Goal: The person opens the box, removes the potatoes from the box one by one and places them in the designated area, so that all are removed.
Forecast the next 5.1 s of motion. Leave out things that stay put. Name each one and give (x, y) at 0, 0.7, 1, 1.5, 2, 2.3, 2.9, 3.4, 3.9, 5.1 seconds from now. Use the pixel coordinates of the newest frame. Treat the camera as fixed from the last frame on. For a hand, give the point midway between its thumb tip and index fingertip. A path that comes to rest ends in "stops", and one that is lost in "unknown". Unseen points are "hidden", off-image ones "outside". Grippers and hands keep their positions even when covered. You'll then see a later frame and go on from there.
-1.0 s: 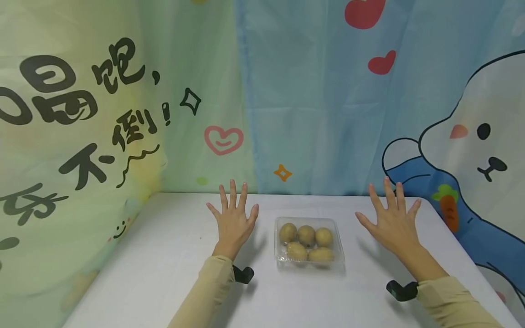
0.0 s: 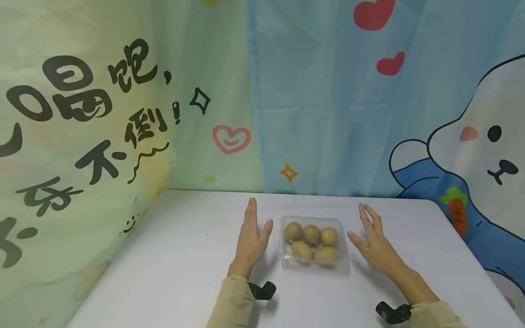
clear plastic clamshell box: (314, 243) (314, 243) (313, 242) (311, 240) (308, 239) stops
left hand: (268, 208) (289, 236) stops
right hand: (358, 217) (340, 243) (340, 243) (336, 240) (336, 239) (337, 239) (339, 238) (336, 238) (330, 243) (332, 239)

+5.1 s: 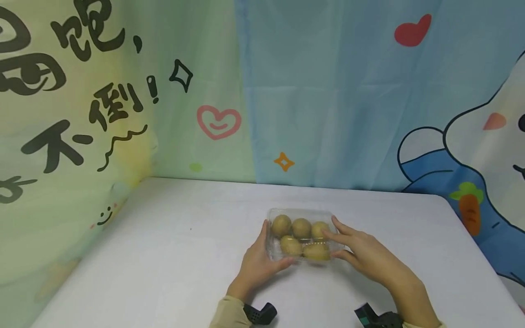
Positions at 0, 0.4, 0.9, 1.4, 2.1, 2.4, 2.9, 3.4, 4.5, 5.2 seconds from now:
right hand: (330, 241) (329, 231) (334, 216) (344, 209) (343, 212) (336, 217) (326, 223) (324, 224) (322, 225) (320, 225)

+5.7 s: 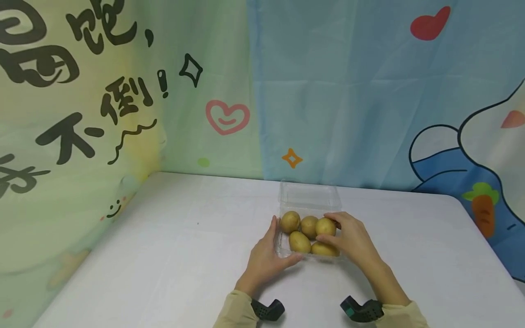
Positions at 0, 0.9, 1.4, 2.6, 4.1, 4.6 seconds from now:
round yellow potato: (326, 229) (323, 230) (323, 230) (323, 230) (358, 217) (366, 218)
right hand: (325, 224) (324, 225) (327, 226) (327, 228) (362, 216) (370, 216)

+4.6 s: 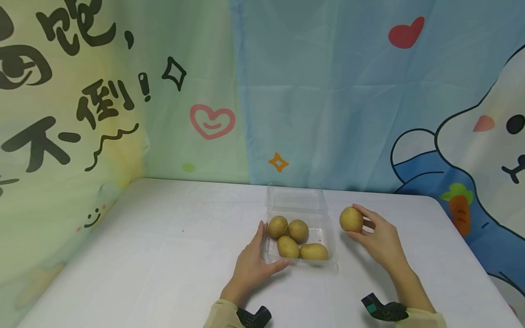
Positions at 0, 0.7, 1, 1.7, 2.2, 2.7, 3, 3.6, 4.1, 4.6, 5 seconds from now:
right hand: (354, 217) (358, 220) (357, 222) (356, 225) (356, 225) (356, 224) (356, 224) (358, 224) (356, 219) (329, 226) (316, 240)

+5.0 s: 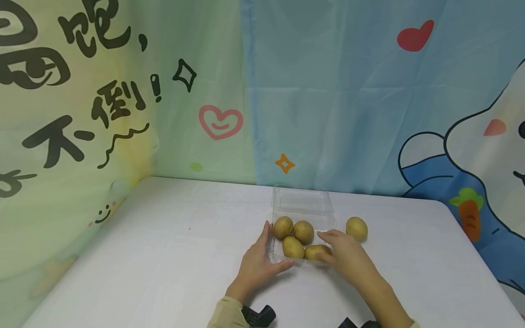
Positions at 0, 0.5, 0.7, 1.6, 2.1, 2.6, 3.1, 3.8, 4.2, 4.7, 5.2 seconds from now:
oblong yellow potato: (317, 252) (315, 253) (315, 253) (312, 251) (309, 243) (308, 238) (306, 240) (306, 236) stops
right hand: (322, 241) (319, 246) (319, 248) (315, 247) (309, 241) (308, 236) stops

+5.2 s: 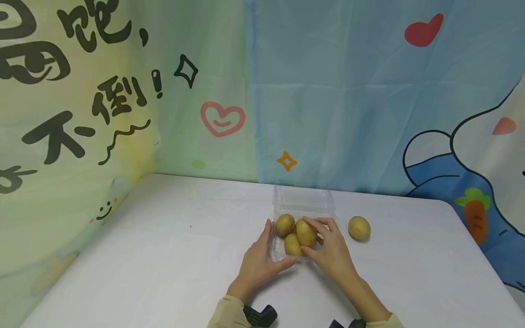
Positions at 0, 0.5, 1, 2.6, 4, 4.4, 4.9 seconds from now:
oblong yellow potato: (306, 232) (307, 232) (316, 230) (377, 219) (381, 230) stops
right hand: (308, 233) (310, 232) (317, 228) (377, 216) (382, 228) stops

